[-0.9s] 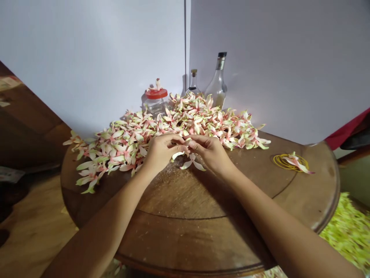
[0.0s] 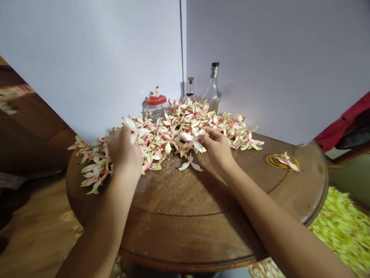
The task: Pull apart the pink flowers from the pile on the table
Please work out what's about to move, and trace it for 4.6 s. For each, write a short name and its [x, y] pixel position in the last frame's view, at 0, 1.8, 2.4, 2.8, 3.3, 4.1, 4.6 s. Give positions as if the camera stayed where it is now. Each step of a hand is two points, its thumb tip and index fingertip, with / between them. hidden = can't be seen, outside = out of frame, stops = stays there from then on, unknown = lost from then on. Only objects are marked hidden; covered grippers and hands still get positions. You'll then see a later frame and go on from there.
pale three-petal flower: [190, 163] outside hidden hidden hidden hidden hidden
right hand: [200, 136]/[199, 129] outside/[288, 275] unknown

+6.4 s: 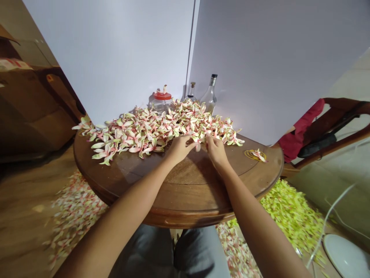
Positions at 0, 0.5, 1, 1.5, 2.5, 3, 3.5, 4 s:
layered pink flower with green tips: [198, 143] [197, 146] [198, 147] [199, 148] [195, 147] [180, 134] [179, 129] [178, 153]
left hand: [197, 143]/[197, 143] [198, 142]/[198, 138] [199, 144]/[198, 141] [200, 143]/[199, 143] [194, 143]/[197, 146] [178, 131]/[180, 138] [179, 128]/[180, 135] [178, 159]/[181, 162]
right hand: [207, 134]/[208, 147] [200, 137]/[203, 141] [199, 140]/[201, 143] [199, 141]/[202, 143] [199, 142]/[198, 145] [209, 137]/[207, 140] [246, 249]/[248, 248] [191, 166]/[190, 169]

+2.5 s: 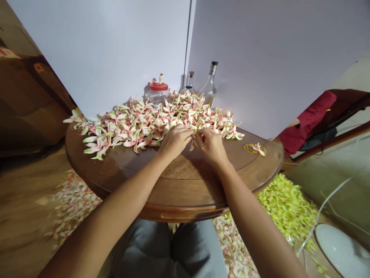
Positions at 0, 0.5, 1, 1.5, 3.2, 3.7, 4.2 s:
layered pink flower with green tips: [192, 141] [176, 127] [175, 122] [173, 147] [160, 153] [164, 155] [174, 162]
pink flower petal layer: hidden hidden hidden hidden [185, 154] [277, 259] hidden
left hand: [191, 136]/[194, 139] [174, 124]/[176, 131] [176, 120]/[177, 128] [174, 153]/[177, 156] [158, 143]/[160, 142] [162, 149]/[163, 152] [177, 156]/[176, 153]
right hand: [197, 135]/[195, 138] [207, 129]/[205, 133] [242, 241]/[244, 241] [186, 160]/[186, 164] [188, 151]/[189, 154] [288, 260]/[276, 256] [202, 183]/[203, 186]

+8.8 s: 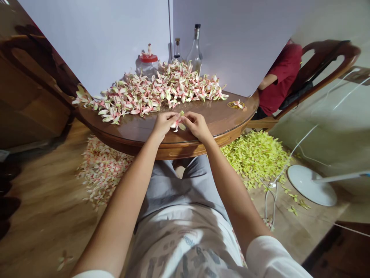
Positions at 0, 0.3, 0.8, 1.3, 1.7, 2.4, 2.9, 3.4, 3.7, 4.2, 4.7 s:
layered pink flower with green tips: [177, 122] [159, 114] [171, 112] [181, 120] [183, 121] [182, 120] [182, 121] [182, 122] [183, 123] [179, 120] [172, 113]
left hand: [180, 115]/[178, 115] [159, 106]/[161, 111] [169, 105]/[170, 113] [183, 117]/[182, 116] [184, 118]/[183, 116] [183, 117]/[184, 118] [182, 117]/[181, 121] [182, 119]/[181, 119] [182, 119]/[181, 123] [179, 116]/[178, 118] [171, 107]/[173, 112]
right hand: [181, 117]/[181, 122] [214, 125]/[210, 131] [225, 168]/[225, 171] [180, 113]/[181, 117] [181, 114]/[182, 119] [182, 114]/[182, 118] [184, 115]/[183, 120] [183, 117]/[184, 123] [182, 115]/[185, 123] [184, 118]/[187, 122] [232, 179]/[240, 182]

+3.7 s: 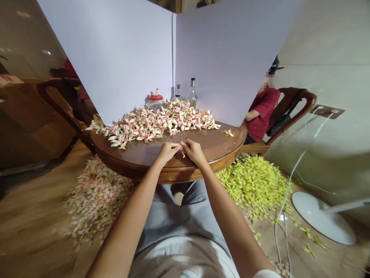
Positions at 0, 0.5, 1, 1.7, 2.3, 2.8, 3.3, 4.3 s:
layered pink flower with green tips: [182, 149] [179, 146] [173, 140] [182, 147] [182, 148] [180, 147] [168, 139] [180, 147]
left hand: [182, 146]/[180, 149] [179, 143]/[178, 144] [172, 136]/[174, 140] [183, 145]/[182, 142] [184, 146]/[183, 143] [181, 144]/[181, 146] [166, 135]/[168, 138] [180, 142]/[180, 143]
right hand: [182, 143]/[184, 149] [183, 146]/[185, 149] [230, 205]/[238, 209] [183, 143]/[184, 150] [182, 143]/[182, 150] [184, 144]/[185, 146] [206, 141]/[208, 148] [221, 163]/[215, 167]

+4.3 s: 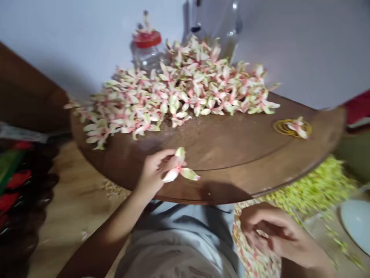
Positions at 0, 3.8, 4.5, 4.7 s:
left hand: [180, 159]/[182, 156] [171, 94]/[176, 91] [184, 107]/[185, 99] [184, 107]/[185, 101]
right hand: [267, 246]/[247, 237] [173, 100]/[176, 104] [182, 98]/[186, 101] [182, 100]/[184, 103]

